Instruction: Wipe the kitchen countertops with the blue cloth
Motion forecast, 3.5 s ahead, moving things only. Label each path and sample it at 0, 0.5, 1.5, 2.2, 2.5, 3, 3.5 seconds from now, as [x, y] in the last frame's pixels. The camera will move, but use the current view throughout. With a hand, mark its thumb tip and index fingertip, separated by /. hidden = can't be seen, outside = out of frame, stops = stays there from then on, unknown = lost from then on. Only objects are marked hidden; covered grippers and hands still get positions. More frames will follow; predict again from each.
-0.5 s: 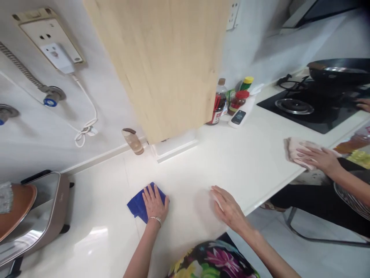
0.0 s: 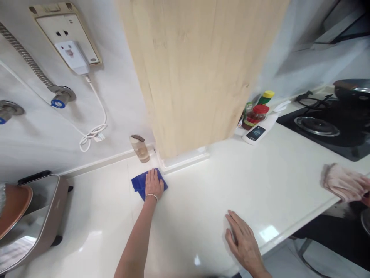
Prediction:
blue cloth: [149, 184] [147, 171] [203, 234] outside outside outside [107, 264]
left hand: [159, 180]/[156, 170] [156, 168]/[154, 160] [220, 244]/[219, 220] outside/[175, 272] outside outside [126, 246]/[114, 234]
right hand: [229, 232]/[227, 216] [228, 231]/[227, 216] [237, 231]/[230, 216] [239, 237]/[232, 221] stops

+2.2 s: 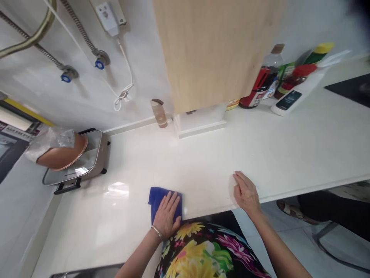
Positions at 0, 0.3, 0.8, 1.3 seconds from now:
blue cloth: [165, 206] [125, 217] [93, 204] [134, 187]
left hand: [176, 218]/[179, 198] [138, 216]/[136, 201] [102, 189]/[92, 190] [146, 180]/[138, 172]

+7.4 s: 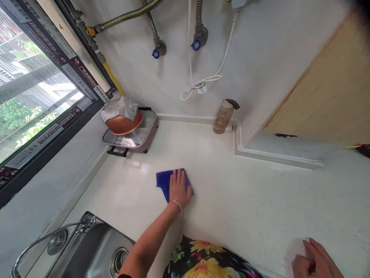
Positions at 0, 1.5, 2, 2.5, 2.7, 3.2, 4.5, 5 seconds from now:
blue cloth: [174, 185] [132, 182] [182, 200] [183, 203] [187, 200] [250, 196] outside outside
left hand: [188, 187]/[183, 172] [145, 177]/[138, 168] [194, 209]/[195, 188] [194, 208]/[198, 192] [199, 200]/[200, 185] [268, 208]/[273, 191] unknown
right hand: [302, 258]/[305, 242] [266, 232]/[255, 210] unknown

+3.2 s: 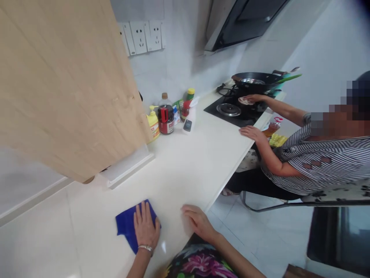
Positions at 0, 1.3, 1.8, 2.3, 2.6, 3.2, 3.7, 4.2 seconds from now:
blue cloth: [138, 226] [191, 197] [204, 164] [176, 158] [166, 180] [171, 220] outside outside
right hand: [190, 218]/[183, 217] [182, 200]/[184, 182] [199, 162]/[205, 153] [171, 159]/[175, 149] [159, 183]/[159, 169] [162, 227]/[157, 210] outside outside

